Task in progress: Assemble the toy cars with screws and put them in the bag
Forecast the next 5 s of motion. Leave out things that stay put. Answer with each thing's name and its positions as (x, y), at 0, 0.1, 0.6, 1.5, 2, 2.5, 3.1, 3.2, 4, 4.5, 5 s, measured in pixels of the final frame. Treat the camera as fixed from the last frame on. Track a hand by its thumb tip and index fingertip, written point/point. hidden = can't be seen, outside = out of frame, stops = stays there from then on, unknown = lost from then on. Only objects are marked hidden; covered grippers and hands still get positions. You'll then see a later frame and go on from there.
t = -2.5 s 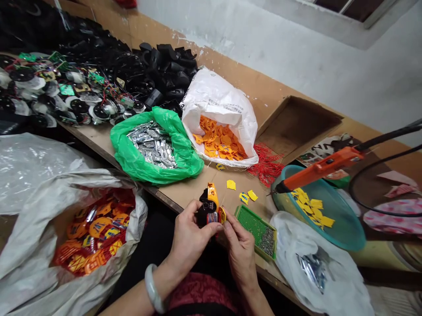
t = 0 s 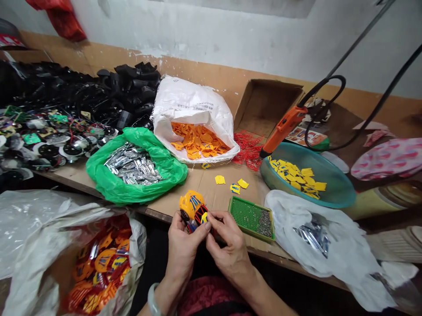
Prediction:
orange and red toy car body: (195, 211) (195, 210) (195, 210) (201, 214) (201, 215) (200, 217) (199, 217) (200, 217) (205, 217) (214, 224) (221, 215)
black toy car chassis: (186, 218) (186, 217) (185, 216) (193, 219) (193, 220) (193, 221) (192, 222) (192, 221) (194, 220) hidden hidden
yellow car roof panel: (205, 218) (205, 217) (205, 218) (210, 216) (209, 218) (208, 218) (206, 219) (207, 219) (211, 224) (217, 228) (224, 218)
orange electric screwdriver: (284, 130) (284, 130) (284, 130) (284, 130) (284, 130) (284, 130) (284, 130) (284, 130) (289, 130) (292, 130) (329, 163)
left hand: (209, 221)/(195, 208) (209, 220)/(195, 208) (208, 219)/(194, 207) (209, 221)/(200, 213) (208, 223)/(199, 215) (207, 222)/(198, 215) (206, 222)/(198, 215) (206, 222)/(198, 214) (227, 228)/(205, 208) (223, 225)/(213, 215) (231, 215)/(220, 207)
right hand: (211, 229)/(201, 214) (211, 229)/(201, 214) (210, 228)/(205, 214) (214, 222)/(209, 211) (212, 224)/(209, 214) (211, 224)/(207, 216) (208, 226)/(204, 217) (207, 226)/(203, 218) (217, 241)/(226, 212) (263, 147)/(274, 136) (276, 180)/(279, 178)

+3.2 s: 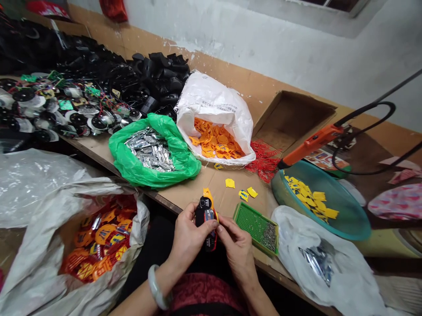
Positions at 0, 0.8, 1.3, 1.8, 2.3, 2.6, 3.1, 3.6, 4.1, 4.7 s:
orange and red toy car body: (210, 213) (218, 215) (224, 224) (231, 217) (230, 218) (228, 218) (230, 216) (231, 216) (231, 216) (227, 215)
yellow car roof panel: (217, 217) (223, 223) (226, 228) (233, 220) (232, 219) (231, 220) (233, 218) (234, 218) (234, 219) (231, 217)
orange electric screwdriver: (311, 145) (317, 147) (321, 148) (351, 197) (339, 199) (332, 198) (368, 186) (349, 175) (344, 179) (347, 191)
left hand: (217, 219)/(208, 211) (241, 230)/(218, 206) (234, 227)/(222, 214) (242, 219)/(229, 208) (240, 218)/(227, 208) (238, 218)/(225, 209) (241, 216)/(228, 207) (242, 216)/(229, 205) (243, 216)/(229, 206) (238, 215)/(226, 206)
right hand: (216, 224)/(213, 215) (227, 241)/(238, 215) (287, 159)/(301, 151) (297, 194)/(299, 194) (288, 200)/(288, 197) (283, 199)/(284, 197) (305, 191)/(305, 188) (286, 185)/(281, 180) (279, 189)/(275, 185) (286, 194)/(285, 191)

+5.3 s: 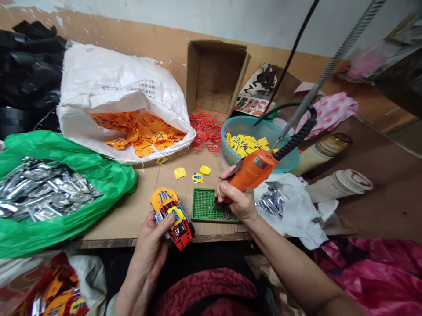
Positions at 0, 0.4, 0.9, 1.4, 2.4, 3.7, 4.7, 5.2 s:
orange electric screwdriver: (249, 174) (249, 172) (245, 172) (244, 174) (241, 165) (241, 164) (241, 161) (242, 157)
right hand: (220, 182)/(223, 177) (220, 181)/(224, 175) (217, 179)/(222, 173) (217, 182)/(221, 176) (203, 181)/(206, 172) (214, 172)/(218, 166) (216, 167)/(221, 162) (206, 171)/(210, 163)

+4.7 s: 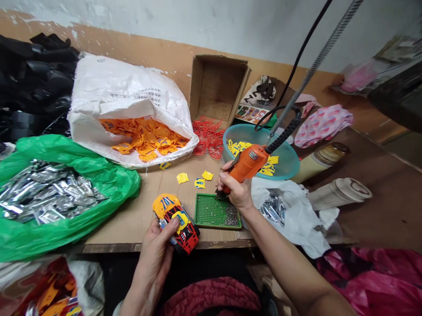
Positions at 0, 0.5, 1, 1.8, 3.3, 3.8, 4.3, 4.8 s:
orange and red toy car body: (177, 221) (177, 220) (176, 221) (175, 222) (198, 202) (166, 245) outside hidden
black toy car chassis: hidden hidden hidden hidden (156, 226) (146, 223) (150, 225) (150, 225)
orange electric screwdriver: (245, 168) (249, 164) (232, 173) (229, 183) (222, 114) hidden hidden hidden
white sack of toy car bodies: (49, 288) (49, 288) (49, 288) (49, 288) (49, 288) (49, 288) outside outside
left hand: (181, 217)/(174, 208) (176, 216)/(173, 208) (178, 216)/(174, 207) (180, 216)/(173, 207) (140, 214)/(150, 218) (133, 233)/(127, 213) outside outside
right hand: (221, 173)/(225, 168) (215, 176)/(218, 169) (199, 188)/(203, 180) (187, 205)/(193, 196) (188, 211)/(193, 192) (165, 253)/(163, 236) outside (58, 301)/(63, 289)

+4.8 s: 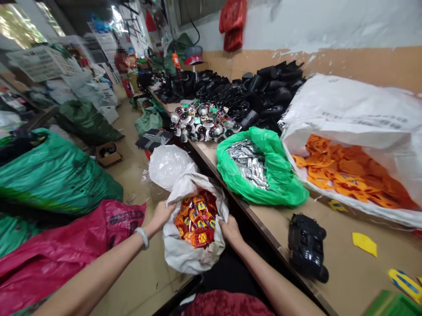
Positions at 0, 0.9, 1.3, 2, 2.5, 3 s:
left hand: (176, 197)/(175, 201) (171, 185)/(170, 184) (172, 180)/(171, 179) (170, 219)/(160, 212) (169, 225)/(166, 221) (176, 244)/(170, 234)
right hand: (218, 215)/(218, 210) (215, 209)/(215, 207) (217, 210)/(217, 206) (215, 223)/(215, 219) (217, 204)/(217, 203) (218, 226)/(221, 220)

